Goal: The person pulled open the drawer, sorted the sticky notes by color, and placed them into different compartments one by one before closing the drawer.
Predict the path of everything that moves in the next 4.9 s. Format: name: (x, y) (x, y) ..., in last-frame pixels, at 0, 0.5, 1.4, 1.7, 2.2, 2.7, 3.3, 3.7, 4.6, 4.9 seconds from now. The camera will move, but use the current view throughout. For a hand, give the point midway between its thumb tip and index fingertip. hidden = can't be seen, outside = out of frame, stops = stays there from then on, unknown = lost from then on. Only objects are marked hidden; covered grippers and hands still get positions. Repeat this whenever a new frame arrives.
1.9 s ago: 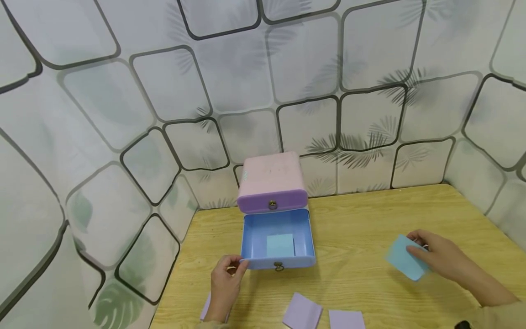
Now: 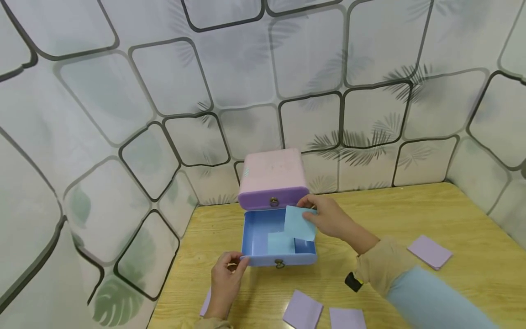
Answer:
blue sticky note pad: (299, 223) (284, 233) (283, 239) (280, 241) (280, 243) (287, 240) stops
right hand: (299, 210) (283, 220) (279, 231) (277, 234) (279, 235) (310, 233) (318, 264) (316, 265) (317, 256) (318, 249)

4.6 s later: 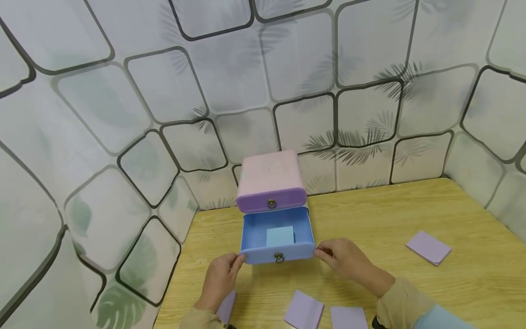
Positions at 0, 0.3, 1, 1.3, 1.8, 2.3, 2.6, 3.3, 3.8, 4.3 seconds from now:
blue plastic drawer: (277, 236) (277, 233) (276, 225) (276, 222) (276, 219) stops
left hand: (244, 260) (243, 254) (244, 238) (244, 232) (245, 227) (246, 224) (246, 223) (246, 224) (242, 196) (272, 188)
right hand: (315, 256) (316, 248) (311, 232) (309, 227) (308, 222) (307, 219) (309, 219) (308, 220) (294, 242) (282, 242)

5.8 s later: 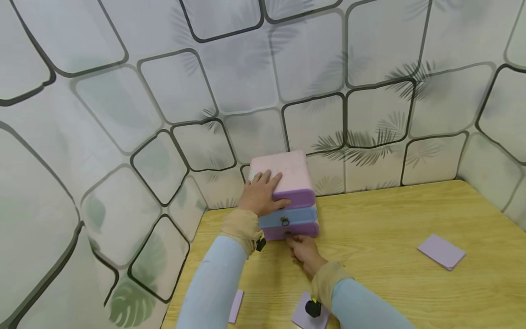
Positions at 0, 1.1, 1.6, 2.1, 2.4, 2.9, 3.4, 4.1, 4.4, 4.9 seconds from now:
purple plastic drawer: (289, 233) (290, 238) (289, 242) (289, 247) stops
right hand: (287, 239) (292, 256) (293, 264) (292, 272) (293, 276) (294, 279) (292, 280) (303, 282) (311, 277) (318, 277)

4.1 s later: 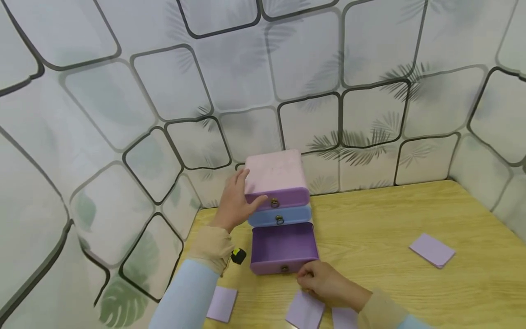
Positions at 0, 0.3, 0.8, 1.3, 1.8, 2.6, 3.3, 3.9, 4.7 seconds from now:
left hand: (258, 184) (251, 206) (260, 248) (263, 259) stops
right hand: (297, 280) (305, 276) (312, 276) (318, 276) (317, 279) (307, 295) (305, 306) (305, 306) (303, 300)

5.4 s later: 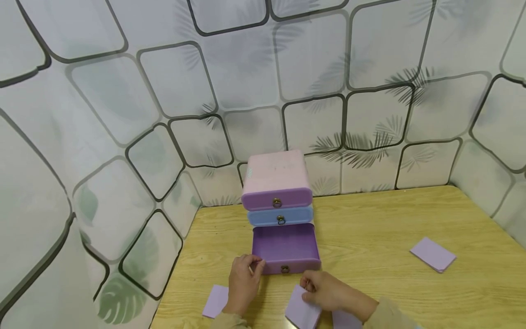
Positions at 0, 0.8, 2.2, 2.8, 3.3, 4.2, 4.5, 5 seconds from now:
purple sticky note pad: (303, 308) (301, 280) (284, 243) (285, 249) stops
right hand: (302, 293) (303, 262) (292, 232) (294, 240) (294, 244) (298, 247) stops

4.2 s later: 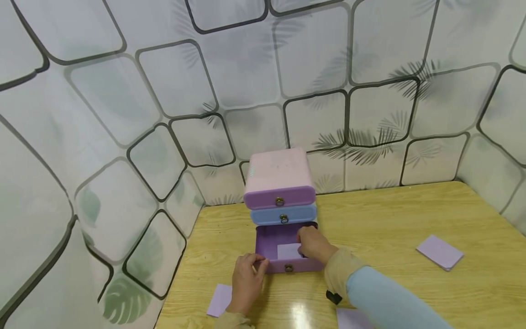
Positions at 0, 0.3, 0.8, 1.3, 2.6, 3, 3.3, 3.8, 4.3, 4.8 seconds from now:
left hand: (266, 260) (266, 260) (266, 260) (266, 260) (266, 261) (266, 261) (262, 260) (234, 269) (222, 294) (227, 303)
right hand: (301, 246) (301, 247) (301, 247) (299, 240) (322, 262) stops

